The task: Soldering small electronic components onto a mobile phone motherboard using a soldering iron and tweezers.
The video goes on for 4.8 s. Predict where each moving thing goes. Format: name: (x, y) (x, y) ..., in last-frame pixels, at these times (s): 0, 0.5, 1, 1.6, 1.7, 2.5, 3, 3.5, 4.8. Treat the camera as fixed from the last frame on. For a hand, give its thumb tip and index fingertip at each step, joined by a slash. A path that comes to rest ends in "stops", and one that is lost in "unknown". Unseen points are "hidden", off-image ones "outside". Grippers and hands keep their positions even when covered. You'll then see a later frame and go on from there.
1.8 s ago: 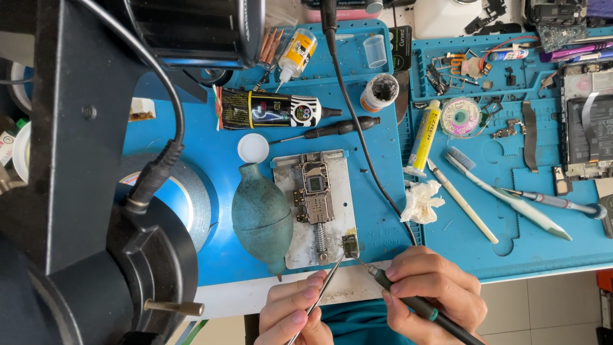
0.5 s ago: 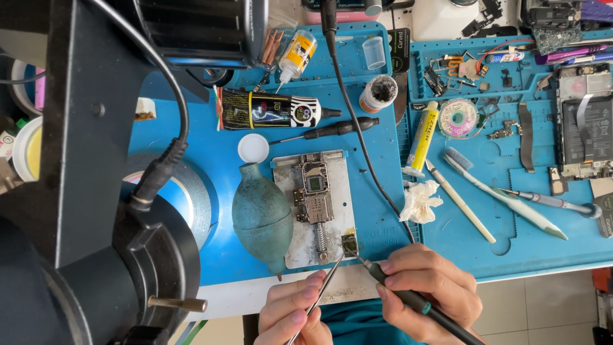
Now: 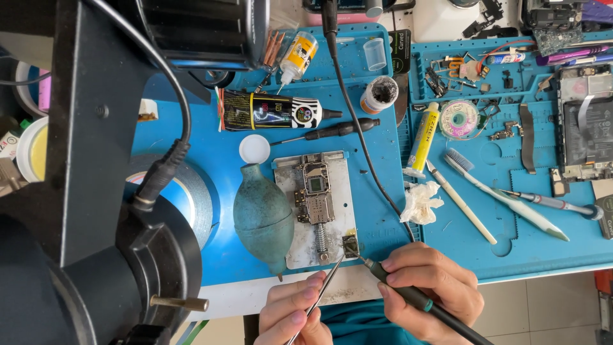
metal tweezers: (316, 299) (317, 298) (322, 300) (326, 300) (326, 301) (329, 300) (328, 301) (316, 303) (321, 303)
black and green soldering iron: (419, 300) (422, 296) (433, 305) (436, 301) (439, 302) (444, 304) (445, 305) (435, 306) (435, 294)
left hand: (314, 310)/(301, 306) (313, 310)/(300, 307) (321, 307)/(308, 305) (328, 305)/(315, 305) (328, 304)/(315, 305) (328, 306)/(316, 304) (327, 307)/(314, 306) (313, 308)/(300, 311) (319, 313)/(306, 310)
right hand: (377, 285)/(387, 282) (380, 280)/(392, 278) (389, 288)/(399, 286) (394, 283)/(406, 283) (395, 286)/(406, 287) (401, 290)/(411, 290) (402, 290)/(412, 290) (390, 292)/(400, 290) (394, 285)/(405, 279)

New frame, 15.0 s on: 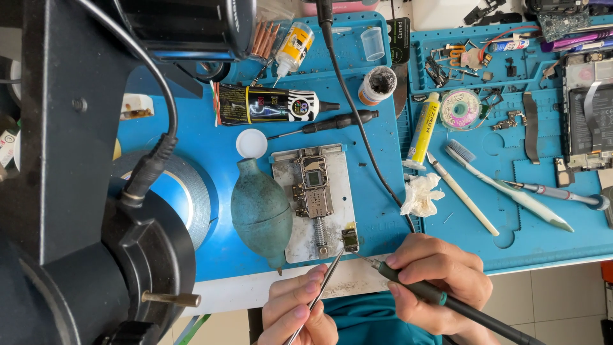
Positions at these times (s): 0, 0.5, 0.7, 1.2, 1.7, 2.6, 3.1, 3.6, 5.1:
metal tweezers: (316, 296) (317, 297) (316, 297) (317, 297) (313, 297) (313, 299) (312, 304) (311, 311) (308, 325)
black and green soldering iron: (431, 294) (423, 292) (423, 288) (421, 286) (421, 288) (422, 288) (434, 291) (439, 295) (448, 296)
left hand: (316, 304)/(303, 303) (317, 304)/(304, 303) (318, 305)/(305, 303) (316, 306)/(302, 306) (314, 301)/(299, 304) (313, 306)/(299, 306) (311, 311)/(295, 314) (315, 310)/(297, 316) (316, 317)/(299, 321)
right hand: (387, 284)/(399, 278) (380, 281)/(392, 277) (381, 278)/(394, 272) (381, 275)/(394, 269) (381, 277)/(394, 272) (381, 277)/(394, 272) (391, 277)/(403, 275) (396, 281)/(409, 279) (405, 280)/(416, 281)

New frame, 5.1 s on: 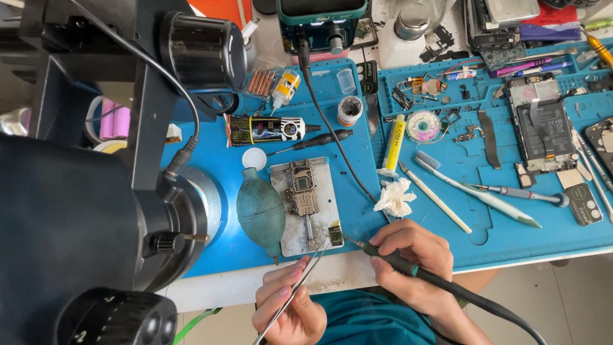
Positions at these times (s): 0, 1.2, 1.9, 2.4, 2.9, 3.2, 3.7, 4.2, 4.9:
metal tweezers: (292, 292) (301, 276) stops
black and green soldering iron: (406, 266) (401, 261) (401, 261) (402, 261) (408, 252) (407, 247) stops
left hand: (299, 287)/(285, 289) (306, 274)/(296, 273) (307, 274)/(295, 274) (307, 275)/(297, 273) (304, 280)/(290, 280) (304, 278)/(294, 276) stops
right hand: (372, 257)/(381, 257) (368, 252)/(378, 251) (367, 251)/(379, 251) (368, 252)/(378, 252) (376, 248)/(390, 244) stops

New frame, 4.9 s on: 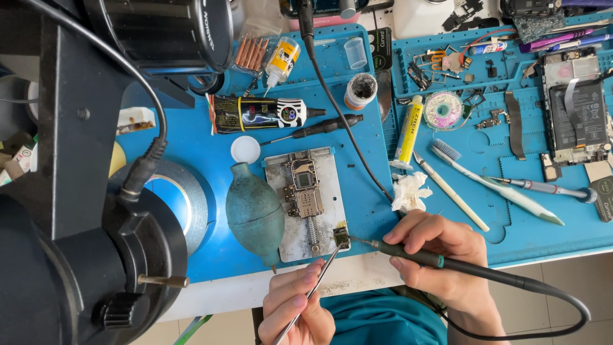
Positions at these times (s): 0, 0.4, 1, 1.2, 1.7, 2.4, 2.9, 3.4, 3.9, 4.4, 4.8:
black and green soldering iron: (429, 259) (430, 260) (430, 257) (429, 258) (431, 260) (432, 260) (431, 261) (430, 260) (428, 256) (423, 262) (411, 280)
right hand: (392, 258)/(410, 254) (393, 261)/(410, 255) (392, 258)/(410, 251) (391, 259)/(409, 254) (394, 262)/(411, 256) (395, 262)/(412, 257) (393, 263)/(410, 258) (393, 262)/(409, 257) (391, 257)/(408, 250) (384, 261)/(404, 254) (372, 268)/(393, 267)

